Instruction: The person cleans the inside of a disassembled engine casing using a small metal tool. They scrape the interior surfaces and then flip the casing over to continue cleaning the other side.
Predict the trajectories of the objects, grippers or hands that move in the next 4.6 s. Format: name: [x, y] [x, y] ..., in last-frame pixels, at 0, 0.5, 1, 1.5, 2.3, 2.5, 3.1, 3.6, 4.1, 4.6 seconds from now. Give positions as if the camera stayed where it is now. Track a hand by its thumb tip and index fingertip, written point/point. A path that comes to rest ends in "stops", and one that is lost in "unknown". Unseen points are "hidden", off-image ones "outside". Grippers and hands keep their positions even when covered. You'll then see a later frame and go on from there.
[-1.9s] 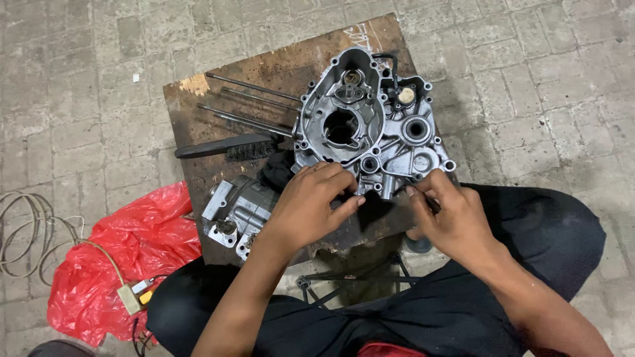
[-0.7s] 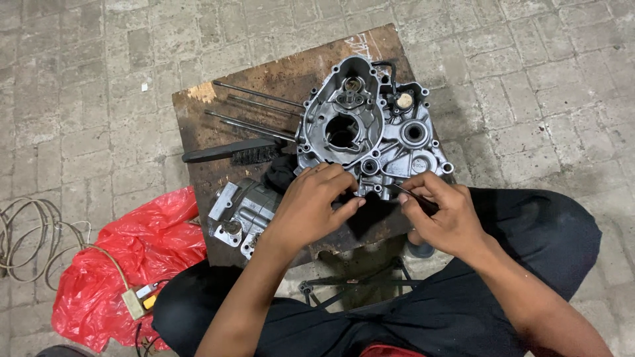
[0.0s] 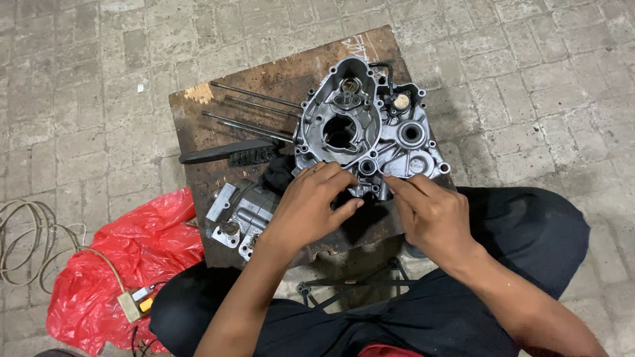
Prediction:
flat metal scraper blade: [401, 179] [398, 180] [398, 179] [399, 179] [399, 178] [399, 181] [393, 193] [388, 188] stops
right hand: [399, 185]/[387, 183] [397, 190]/[386, 184] [399, 189]/[385, 184] [400, 189]/[385, 185] [403, 188]/[386, 181] [390, 195]/[382, 188] [400, 201]/[394, 182] [398, 194]/[393, 183] stops

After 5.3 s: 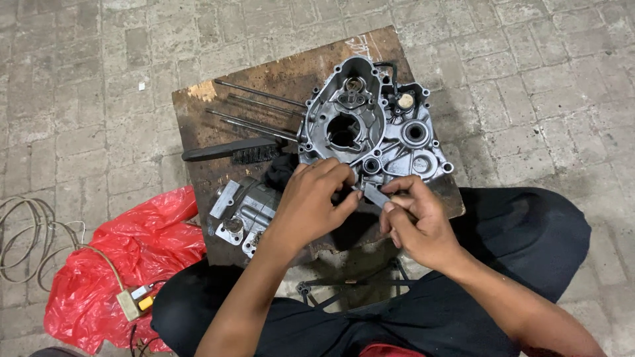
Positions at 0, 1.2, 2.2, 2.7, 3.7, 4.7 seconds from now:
flat metal scraper blade: [385, 202] [391, 203] [421, 133] [398, 147] [395, 160] [399, 166]
left hand: [358, 198]/[350, 188] [344, 174]/[340, 182] [351, 193]/[346, 184] [356, 193]/[347, 182] stops
right hand: [390, 206]/[387, 188] [386, 212]/[377, 201] [425, 137]/[414, 130] [402, 147]/[399, 146] [403, 166]/[405, 169] [399, 172]/[403, 174]

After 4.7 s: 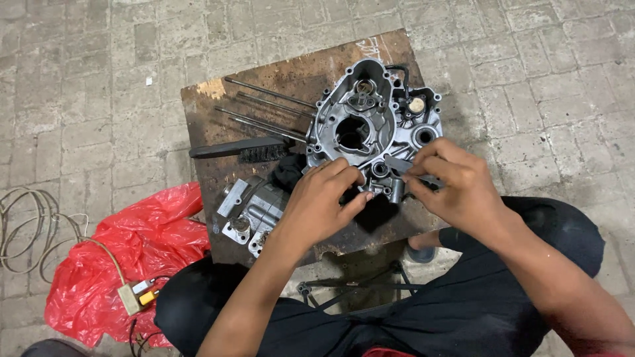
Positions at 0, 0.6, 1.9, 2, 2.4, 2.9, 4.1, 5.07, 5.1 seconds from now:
flat metal scraper blade: [409, 170] [407, 179] [409, 153] [406, 154] [421, 151] [414, 156] [414, 173] [425, 154] [425, 154]
left hand: [366, 198]/[359, 186] [370, 193]/[366, 165] [365, 191]/[361, 190] [367, 192]/[361, 189] [367, 192]/[362, 190] [366, 192]/[361, 189] [363, 191]/[365, 188] [364, 187]/[357, 184] [365, 189]/[359, 182]
right hand: [408, 175]/[413, 178] [410, 186]/[404, 181] [414, 161]/[403, 156] [406, 156]/[396, 151] [401, 166]/[398, 161] [394, 163]/[393, 156] [410, 184]/[398, 176] [405, 166]/[401, 158] [403, 166]/[400, 158]

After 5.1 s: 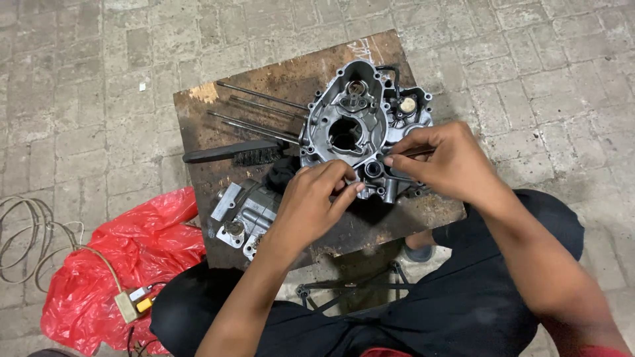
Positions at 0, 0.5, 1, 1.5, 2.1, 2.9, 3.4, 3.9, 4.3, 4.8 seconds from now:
flat metal scraper blade: [417, 152] [414, 156] [403, 175] [418, 159] [386, 183] [382, 184] stops
right hand: [395, 164]/[392, 156] [407, 171]/[399, 158] [401, 185]/[392, 181] [409, 179]/[404, 161] [400, 196]/[392, 195] [395, 198]/[385, 195] [397, 197]/[380, 189] [396, 209]/[379, 189] [400, 235]/[383, 186] [403, 238]/[383, 185]

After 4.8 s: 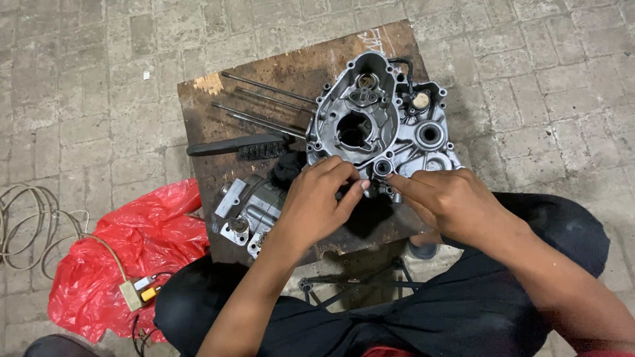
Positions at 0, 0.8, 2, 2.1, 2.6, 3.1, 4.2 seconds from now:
flat metal scraper blade: [385, 179] [384, 180] [388, 181] [388, 181] [393, 179] [392, 181] [399, 178]
right hand: [408, 237]/[391, 181] [402, 203]/[383, 176] [406, 191]/[392, 180] [406, 190]/[392, 180] [411, 185]/[407, 183] [403, 190]/[402, 189] [419, 186]/[415, 181]

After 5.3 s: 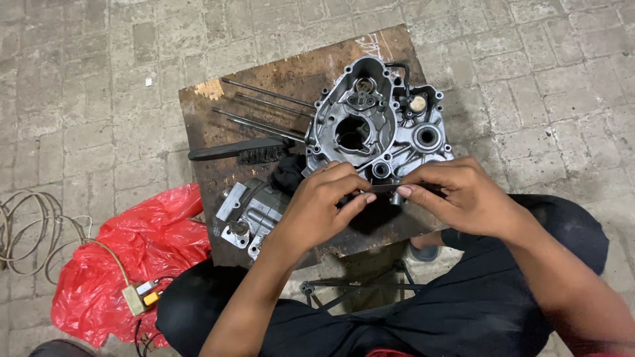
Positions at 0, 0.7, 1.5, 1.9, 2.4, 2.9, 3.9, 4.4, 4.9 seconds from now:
flat metal scraper blade: [395, 187] [403, 182] [405, 183] [402, 183] [399, 185] [394, 181] [406, 177] [405, 180] [396, 165]
left hand: [369, 196]/[369, 192] [367, 190]/[353, 192] [369, 197]/[357, 195] [367, 199]/[355, 196] [367, 197]/[360, 196] [367, 199]/[360, 197] [348, 169]/[335, 187] [337, 178]/[339, 155] [343, 181]/[340, 162]
right hand: [406, 190]/[401, 195] [417, 196]/[410, 187] [415, 204]/[411, 198] [412, 208]/[414, 200] [392, 229]/[423, 211] [409, 192]/[408, 196] [409, 184]/[400, 174] [401, 181]/[398, 176] [387, 163]/[395, 164]

